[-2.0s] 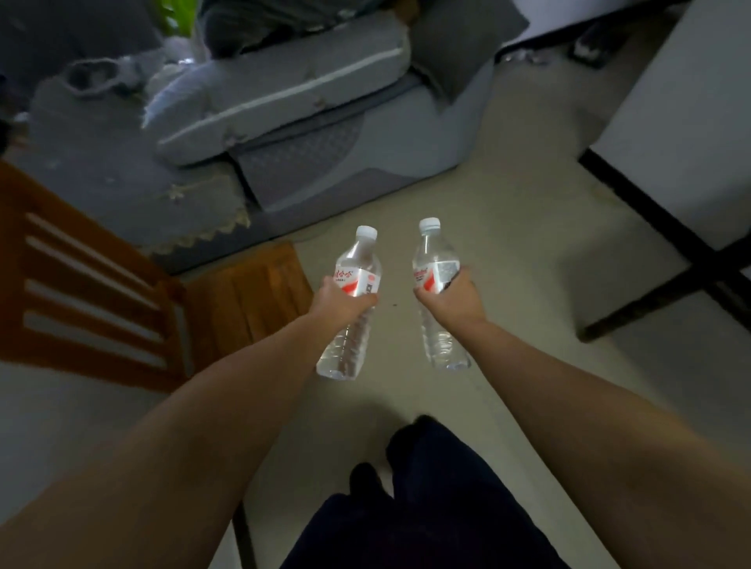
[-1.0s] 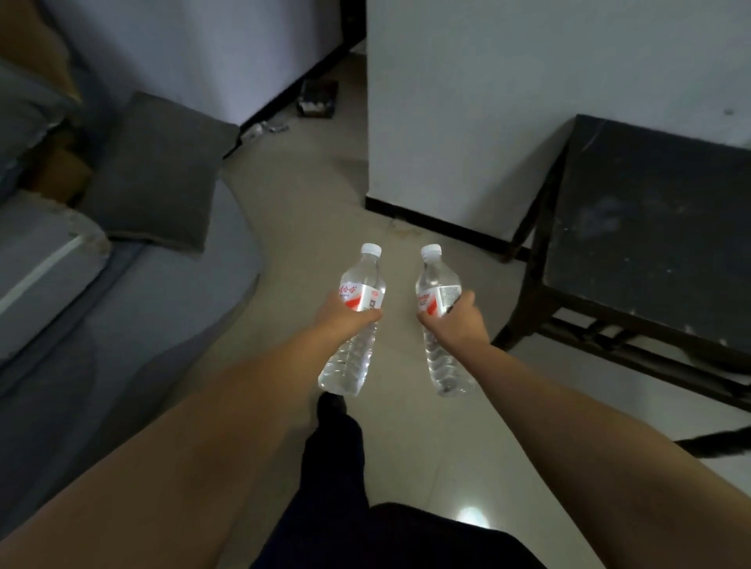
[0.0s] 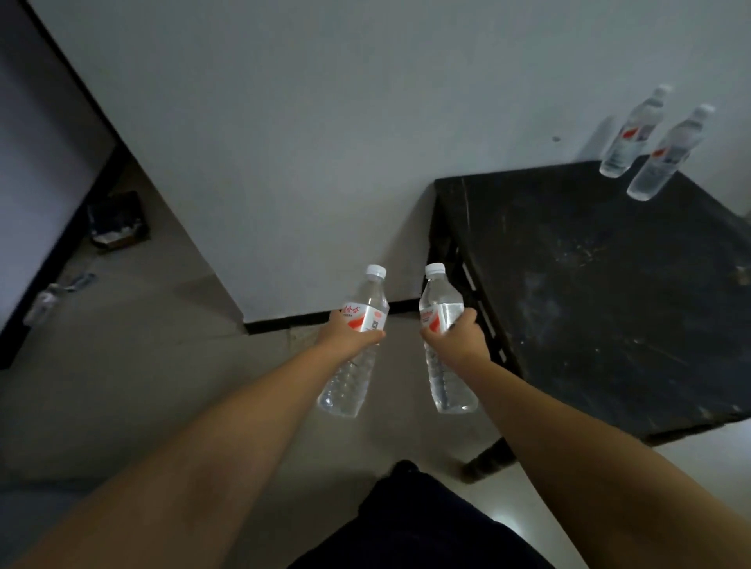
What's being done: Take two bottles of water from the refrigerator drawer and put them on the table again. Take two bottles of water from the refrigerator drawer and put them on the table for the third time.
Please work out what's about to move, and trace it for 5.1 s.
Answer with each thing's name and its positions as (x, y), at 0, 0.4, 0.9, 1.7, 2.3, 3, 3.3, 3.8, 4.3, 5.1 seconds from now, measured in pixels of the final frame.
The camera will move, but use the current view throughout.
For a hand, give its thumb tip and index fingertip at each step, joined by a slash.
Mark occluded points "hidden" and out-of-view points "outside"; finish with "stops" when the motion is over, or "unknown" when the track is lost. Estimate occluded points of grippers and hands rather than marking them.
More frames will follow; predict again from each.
clear water bottle with red and white label: (356, 341) (386, 251) (448, 182) (627, 181) (713, 182) (717, 189) (717, 189) (717, 189) hidden hidden
clear water bottle with red and white label: (445, 339) (462, 261) (513, 230) (672, 242) (750, 243) outside outside outside hidden hidden
left hand: (384, 333)/(351, 317) (411, 242)/(384, 234) (470, 179)/(453, 170) (643, 187)/(635, 178) (713, 195)/(713, 178) (666, 188)/(665, 183) (592, 183)/(590, 186) (447, 161)/(441, 168) (349, 178)/(344, 178) (151, 433)/(141, 439)
right hand: (423, 324)/(454, 319) (443, 240)/(472, 241) (498, 196)/(527, 204) (664, 202)/(698, 217) (730, 210)/outside (689, 233)/(705, 252) (621, 215)/(626, 225) (480, 186)/(484, 191) (398, 170)/(397, 173) (195, 344)/(195, 349)

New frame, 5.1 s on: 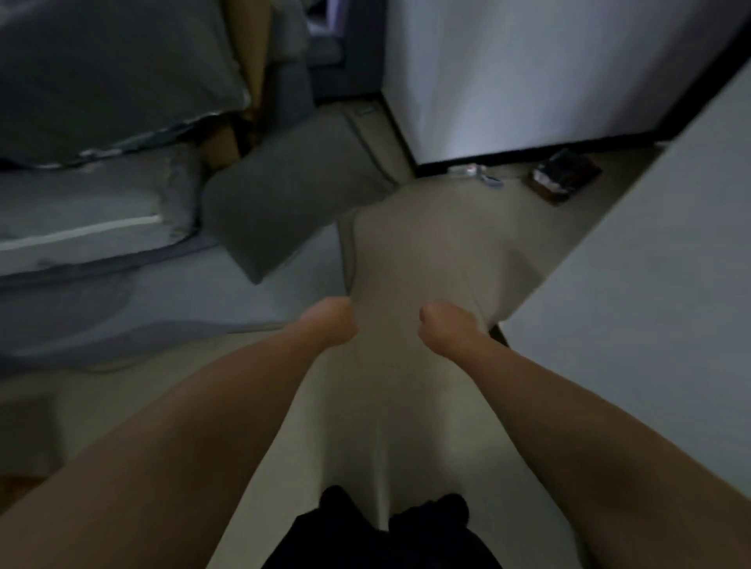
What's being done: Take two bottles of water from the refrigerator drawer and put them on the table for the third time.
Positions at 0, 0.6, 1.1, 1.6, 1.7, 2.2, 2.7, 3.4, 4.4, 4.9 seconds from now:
left hand: (346, 321)/(344, 313) (85, 395)/(78, 389) outside outside outside unknown
right hand: (429, 321)/(427, 320) (170, 322)/(177, 321) outside outside outside unknown

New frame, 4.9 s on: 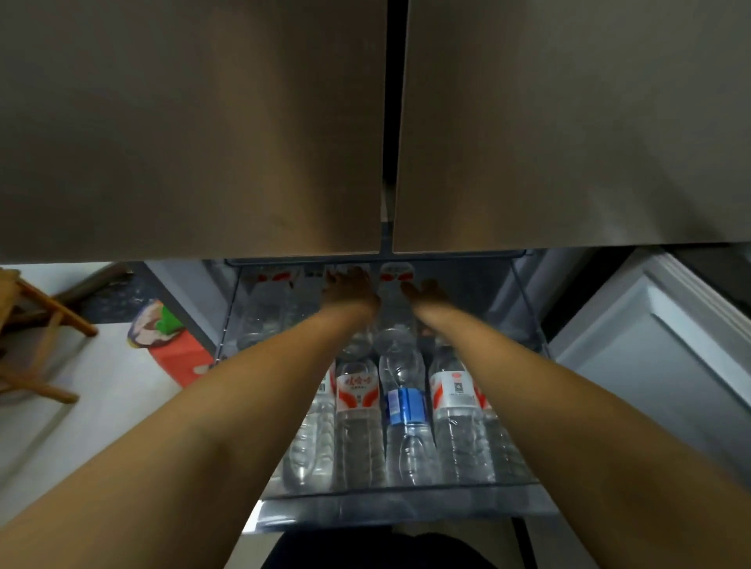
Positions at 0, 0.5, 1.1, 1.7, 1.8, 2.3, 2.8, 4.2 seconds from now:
clear water bottle with red and white label: (354, 287) (363, 292) (363, 351) (363, 369) (357, 369) (386, 367) (395, 418) outside
clear water bottle with red and white label: (397, 299) (409, 304) (425, 367) (432, 376) (431, 376) (458, 381) (532, 488) hidden
left hand: (372, 295)/(352, 271) (381, 296)/(364, 275) (376, 377)/(365, 311) (401, 382)/(350, 312) (390, 382)/(345, 313) (418, 344)/(417, 352) (424, 386)/(456, 427) unknown
right hand: (402, 278)/(416, 286) (403, 278)/(420, 289) (399, 365)/(430, 330) (394, 369)/(456, 332) (394, 370)/(449, 342) (439, 337)/(430, 354) (552, 427)/(498, 413) unknown

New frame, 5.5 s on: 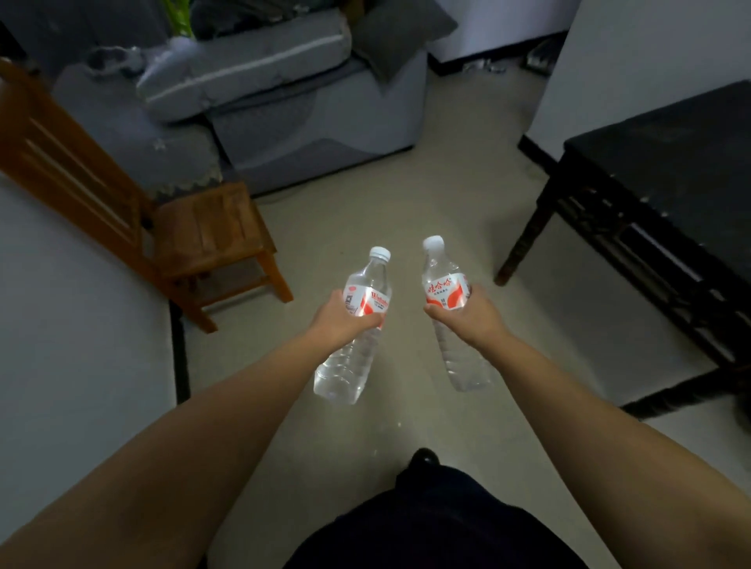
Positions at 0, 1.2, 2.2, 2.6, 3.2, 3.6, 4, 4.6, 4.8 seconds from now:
clear water bottle with red and white label: (356, 326) (426, 131) (552, 62) (587, 57) (695, 66) outside outside outside outside
clear water bottle with red and white label: (453, 314) (492, 160) (595, 112) (614, 114) (713, 126) outside outside outside outside
left hand: (385, 318)/(363, 308) (447, 124)/(442, 125) (573, 49)/(569, 53) (604, 46)/(604, 46) (717, 53)/(723, 50) outside outside outside outside
right hand: (425, 306)/(455, 291) (473, 127)/(500, 133) (589, 63)/(612, 78) (614, 59)/(633, 79) (725, 65)/(746, 86) outside outside outside outside

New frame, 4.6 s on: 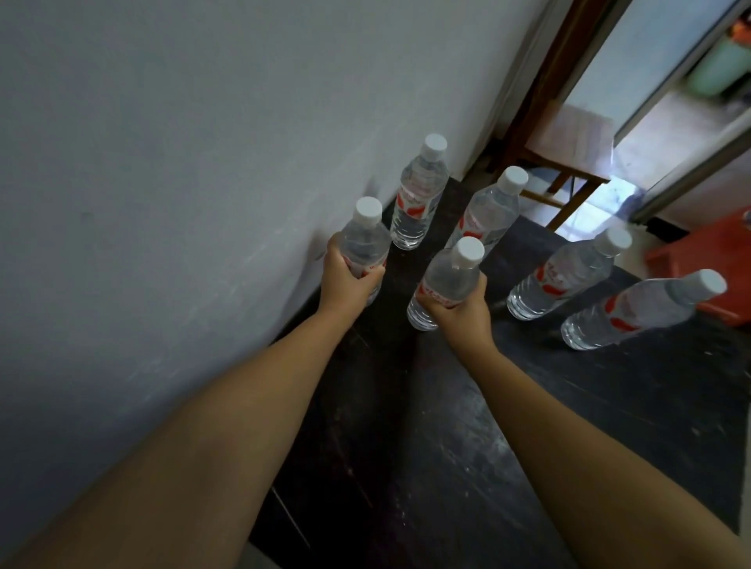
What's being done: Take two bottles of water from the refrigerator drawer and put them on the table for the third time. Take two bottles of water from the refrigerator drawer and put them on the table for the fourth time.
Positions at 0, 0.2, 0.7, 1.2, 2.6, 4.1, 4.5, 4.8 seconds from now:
left hand: (383, 267)/(351, 231) (383, 273)/(351, 236) (367, 317)/(336, 286) (369, 423)/(350, 388) outside unknown
right hand: (419, 298)/(461, 266) (416, 300)/(458, 268) (417, 332)/(466, 299) (432, 441)/(440, 396) outside unknown

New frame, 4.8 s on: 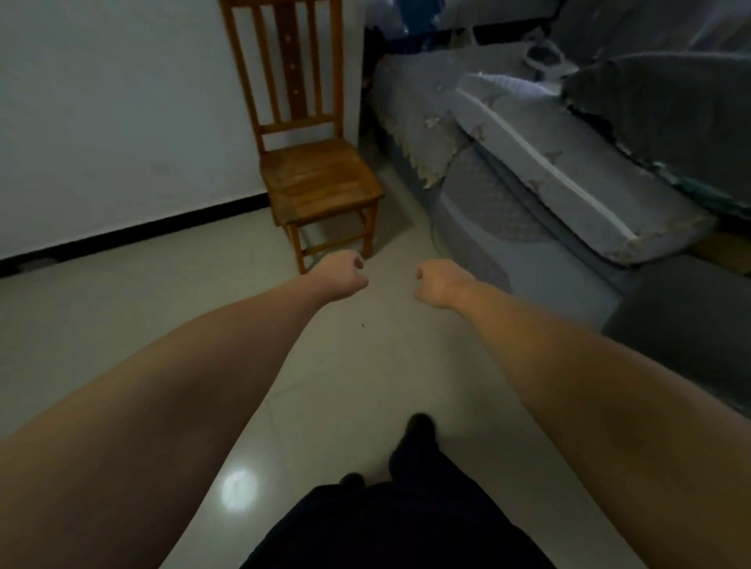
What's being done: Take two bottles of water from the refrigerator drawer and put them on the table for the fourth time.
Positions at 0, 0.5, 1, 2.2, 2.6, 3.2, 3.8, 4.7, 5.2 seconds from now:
left hand: (366, 278)/(360, 265) (293, 183)/(285, 181) (193, 155)/(180, 157) outside outside outside outside outside outside
right hand: (417, 286)/(419, 272) (342, 187)/(340, 187) (235, 141)/(233, 143) outside outside outside outside outside outside

